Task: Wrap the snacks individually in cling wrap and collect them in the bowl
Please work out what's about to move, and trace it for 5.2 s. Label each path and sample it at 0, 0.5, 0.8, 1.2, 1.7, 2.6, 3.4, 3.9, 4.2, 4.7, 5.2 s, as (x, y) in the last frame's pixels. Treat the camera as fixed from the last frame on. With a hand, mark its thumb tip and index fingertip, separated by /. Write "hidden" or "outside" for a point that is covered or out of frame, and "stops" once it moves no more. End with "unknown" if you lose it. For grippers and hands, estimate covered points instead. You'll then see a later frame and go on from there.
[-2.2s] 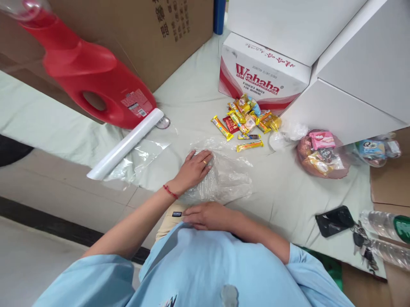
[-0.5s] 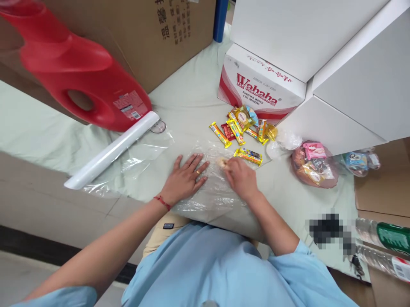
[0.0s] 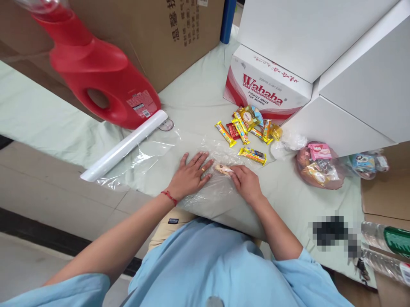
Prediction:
clear cling wrap sheet: (215, 177) (215, 177) (215, 177) (215, 177) (215, 177) (215, 177) (215, 177) (231, 180) (233, 171) (232, 170) (223, 172)
pale orange snack packet: (224, 170) (254, 171) (245, 173) (223, 176) (224, 172) (232, 179) (230, 179) (230, 179) (230, 179) (235, 180) (231, 177)
left hand: (210, 174)/(214, 161) (213, 182)/(215, 160) (214, 184)/(215, 160) (212, 187)/(214, 161) (212, 178)/(214, 159) (210, 195)/(212, 162) (189, 187)/(197, 168) (199, 177)/(199, 179) (204, 144)/(201, 143) (225, 187)/(236, 180) (229, 182)/(232, 182)
right hand: (230, 173)/(228, 169) (261, 168)/(259, 173) (252, 168)/(251, 175) (239, 163)/(234, 164) (228, 177)/(227, 165) (233, 188)/(235, 174) (255, 186)/(252, 179) (256, 205)/(252, 204) (264, 179)/(261, 180) (244, 155)/(244, 150) (234, 175)/(230, 176)

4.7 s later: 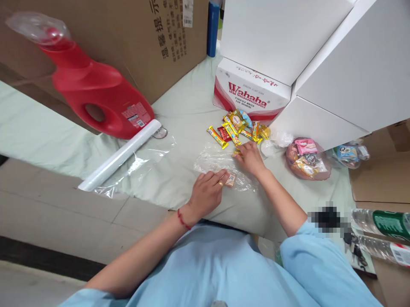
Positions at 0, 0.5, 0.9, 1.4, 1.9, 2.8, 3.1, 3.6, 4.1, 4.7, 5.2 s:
clear cling wrap sheet: (224, 169) (217, 173) (219, 176) (230, 175) (231, 179) (216, 170) (269, 166) (319, 156) stops
pale orange snack packet: (228, 179) (224, 177) (220, 177) (221, 175) (223, 174) (216, 172) (269, 166) (319, 156) stops
clear cling wrap sheet: (268, 148) (268, 148) (268, 148) (268, 148) (268, 148) (268, 148) (268, 148) (268, 148) (268, 148) (268, 149) (248, 191)
left hand: (219, 186)/(229, 178) (223, 181)/(226, 181) (195, 164)/(194, 159) (230, 180)/(231, 178) (223, 194)/(232, 178) (200, 193)/(207, 190) (202, 192)/(208, 191) (204, 192)/(209, 190) (203, 192)/(209, 190) (202, 191)/(208, 190) (239, 210)/(236, 190)
right hand: (235, 155)/(236, 151) (227, 174)/(223, 175) (224, 185)/(215, 180) (226, 193)/(219, 190) (245, 187)/(245, 186) (211, 177)/(215, 171) (284, 163)/(279, 160) (325, 146)/(325, 146) unknown

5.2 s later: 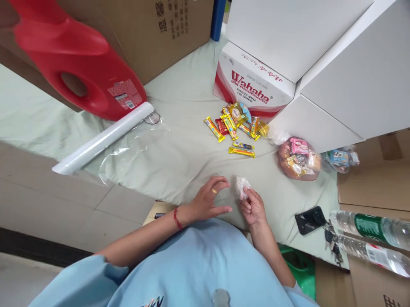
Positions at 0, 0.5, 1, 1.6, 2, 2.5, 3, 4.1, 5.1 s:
clear cling wrap sheet: (242, 187) (236, 183) (232, 185) (234, 178) (233, 182) (235, 178) (233, 178) (234, 188) (220, 188)
left hand: (231, 206)/(231, 186) (229, 197)/(228, 184) (224, 185)/(224, 190) (213, 175)/(212, 179) (229, 178)/(232, 163) (218, 165)/(215, 166) (201, 166)/(198, 166) (218, 181)/(212, 177) (197, 157)/(195, 165)
right hand: (244, 187)/(245, 192) (237, 183)/(238, 186) (255, 177)/(249, 176) (246, 180)/(248, 181) (242, 184)/(243, 184) (255, 180)/(254, 183) (270, 176)/(270, 176) (241, 179)/(239, 183) (250, 178)/(249, 180)

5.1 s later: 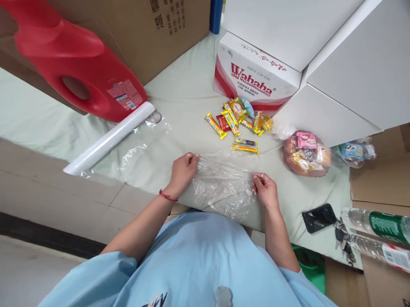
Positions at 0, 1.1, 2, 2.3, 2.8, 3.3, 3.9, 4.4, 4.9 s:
clear cling wrap sheet: (223, 186) (233, 180) (227, 185) (227, 185) (227, 185) (226, 180) (228, 169) (225, 167) (223, 170)
wide yellow snack packet: (238, 108) (238, 108) (228, 173) (225, 170) (231, 177) (231, 177) (231, 177) (231, 175) (226, 173)
left hand: (198, 155)/(197, 164) (211, 182)/(216, 166) (211, 181)/(216, 166) (212, 182)/(212, 161) (197, 181)/(207, 168) (193, 187)/(198, 188) (173, 159)/(177, 152) (224, 184)/(232, 176) (211, 175)/(220, 174)
right hand: (253, 175)/(252, 177) (260, 142)/(260, 144) (236, 189)/(235, 185) (231, 179)/(227, 168) (248, 191)/(244, 183) (251, 214)/(248, 213) (265, 164)/(262, 162) (242, 153)/(239, 153) (231, 186)/(220, 180)

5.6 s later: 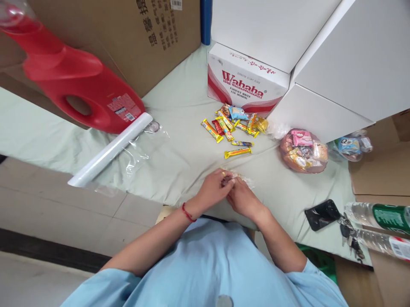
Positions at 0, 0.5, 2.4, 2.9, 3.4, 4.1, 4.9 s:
clear cling wrap sheet: (236, 177) (234, 180) (312, 151) stops
wide yellow snack packet: (227, 177) (230, 177) (312, 151) stops
clear cling wrap sheet: (277, 130) (277, 130) (277, 130) (277, 130) (277, 130) (277, 130) (271, 146)
blue bowl of wrapped snacks: (349, 148) (349, 148) (349, 148) (350, 137) hidden hidden hidden
left hand: (229, 180)/(233, 179) (225, 192)/(236, 180) (194, 185)/(198, 182) (194, 186)/(198, 182) (193, 187)/(197, 183) (195, 184)/(198, 181) (191, 184)/(196, 183)
right hand: (226, 193)/(217, 188) (248, 184)/(250, 182) (340, 141)/(334, 144) (346, 137)/(339, 137) unknown

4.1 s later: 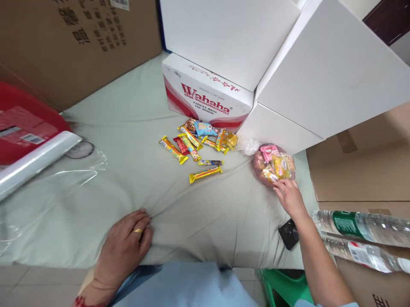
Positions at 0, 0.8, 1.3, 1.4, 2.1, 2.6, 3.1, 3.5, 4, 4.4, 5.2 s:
clear cling wrap sheet: (247, 146) (242, 166) (218, 187) (213, 184) (201, 188) (198, 182) (199, 177) (186, 169) (192, 177) (214, 189) (214, 210)
left hand: (148, 225)/(152, 221) (142, 227)/(151, 223) (136, 226)/(145, 216) (150, 213)/(153, 196) (190, 181)/(190, 187) (164, 163)/(172, 172) (163, 161)/(174, 157) (156, 162)/(167, 152) (164, 167)/(179, 159) (178, 178)/(192, 170) (198, 210)/(198, 171)
right hand: (275, 186)/(270, 184) (250, 172)/(251, 172) (223, 198)/(227, 192) (215, 198)/(218, 192) (206, 190)/(211, 182) (232, 182)/(233, 185) (233, 182)/(234, 181) (239, 184)/(240, 182) (190, 191)/(188, 187) (232, 199)/(237, 196) (192, 225)/(198, 201)

